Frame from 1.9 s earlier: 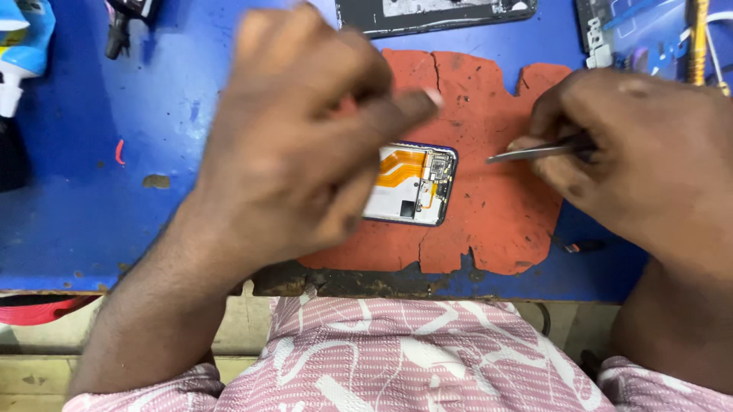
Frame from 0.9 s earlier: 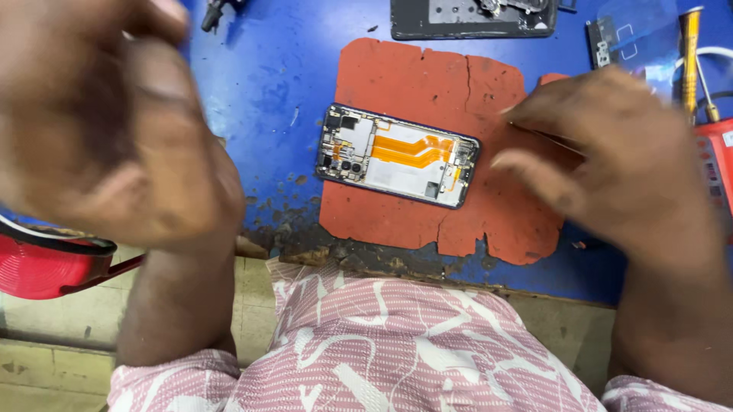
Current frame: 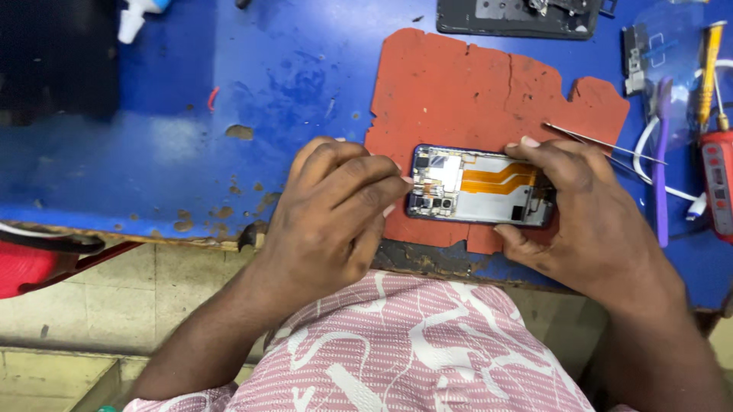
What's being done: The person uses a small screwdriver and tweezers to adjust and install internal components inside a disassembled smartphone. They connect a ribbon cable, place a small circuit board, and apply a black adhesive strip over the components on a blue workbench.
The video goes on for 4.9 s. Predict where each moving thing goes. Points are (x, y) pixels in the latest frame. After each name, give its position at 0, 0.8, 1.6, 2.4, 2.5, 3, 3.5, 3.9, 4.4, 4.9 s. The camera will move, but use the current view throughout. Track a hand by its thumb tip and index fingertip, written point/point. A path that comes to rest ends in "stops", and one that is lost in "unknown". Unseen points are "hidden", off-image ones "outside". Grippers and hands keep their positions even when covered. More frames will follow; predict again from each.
opened smartphone: (481, 187) (480, 209) (470, 205) stops
black motherboard cover with adhesive strip: (554, 6) (554, 6) hidden hidden outside (555, 76) (480, 55) (549, 109) (526, 126) (471, 155)
left hand: (378, 207)/(398, 184) (373, 197)/(371, 144) (377, 180)/(396, 124) (381, 167)/(395, 124) (381, 168)/(396, 125) (405, 167)/(423, 112) (439, 80)/outside (493, 102)/outside (471, 127)/(455, 140) (429, 138)/(415, 157)
right hand: (495, 227)/(524, 140) (485, 241)/(541, 163) (477, 248)/(523, 181) unknown

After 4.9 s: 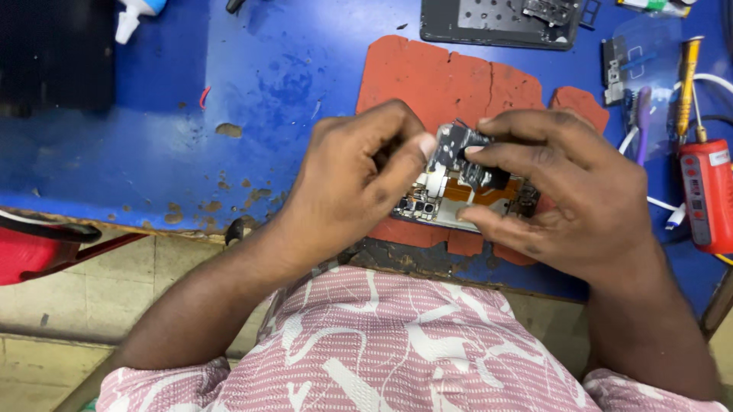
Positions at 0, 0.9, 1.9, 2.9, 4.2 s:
black motherboard cover with adhesive strip: (465, 157) (426, 177) (424, 177) (425, 175) (442, 171)
left hand: (423, 139)/(408, 157) (361, 194)/(379, 174) (360, 206)/(392, 182) (371, 210)/(403, 185) (382, 197)/(417, 175)
right hand: (461, 214)/(474, 150) (437, 232)/(433, 168) (438, 232)/(430, 169) (430, 242)/(427, 181) (459, 224)/(443, 195)

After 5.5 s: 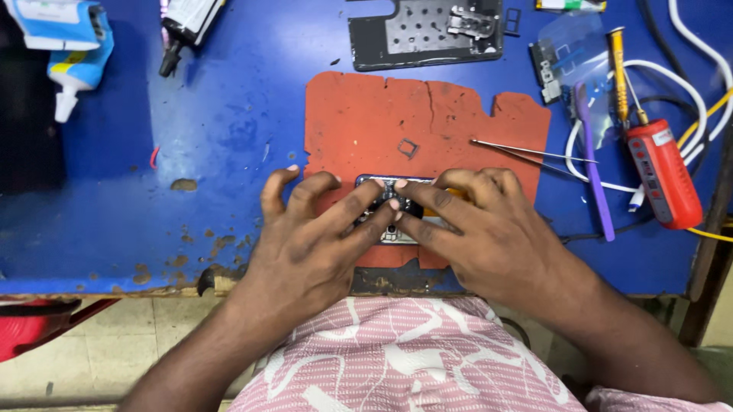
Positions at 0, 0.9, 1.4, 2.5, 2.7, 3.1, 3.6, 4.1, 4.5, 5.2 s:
small camera lens cover: (472, 24) (476, 26) (505, 150) (450, 209) (405, 230) (376, 231) (370, 234) (372, 236) (372, 236) (423, 237)
left hand: (348, 249)/(386, 211) (346, 255)/(385, 213) (342, 255)/(383, 210) (337, 237)/(373, 199) (337, 230)/(374, 199) (338, 230)/(373, 198) (342, 227)/(373, 198) (358, 229)/(372, 198) (349, 223)/(373, 200) (341, 226)/(373, 199)
right hand: (441, 238)/(405, 221) (475, 42)/(483, 2) (510, 155)/(507, 119) (459, 225)/(460, 213) (422, 244)/(422, 236) (389, 248)/(386, 236) (390, 249)/(378, 237) (388, 255)/(378, 235) (384, 248)/(379, 224) (414, 253)/(419, 224)

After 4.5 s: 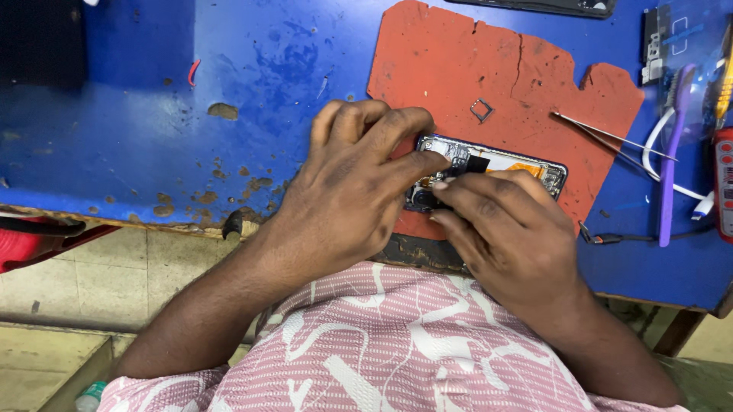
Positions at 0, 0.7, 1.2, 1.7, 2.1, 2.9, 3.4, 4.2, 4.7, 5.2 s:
small camera lens cover: (427, 198) (493, 210) (431, 197) (422, 200) (427, 198) (438, 193) (437, 194) (428, 196) stops
left hand: (401, 180)/(437, 158) (391, 182)/(436, 157) (401, 180)/(437, 161) (399, 186)/(436, 163) (414, 192)/(435, 161) (413, 191)/(434, 164) (415, 192)/(433, 165) (413, 192)/(441, 140) (357, 202)/(383, 181) (389, 227)/(410, 205)
right hand: (436, 214)/(442, 187) (477, 226)/(491, 194) (453, 214)/(455, 196) (436, 213)/(439, 194) (451, 221)/(444, 198) (499, 204)/(495, 190) (460, 222)/(450, 199) (456, 230)/(442, 199) stops

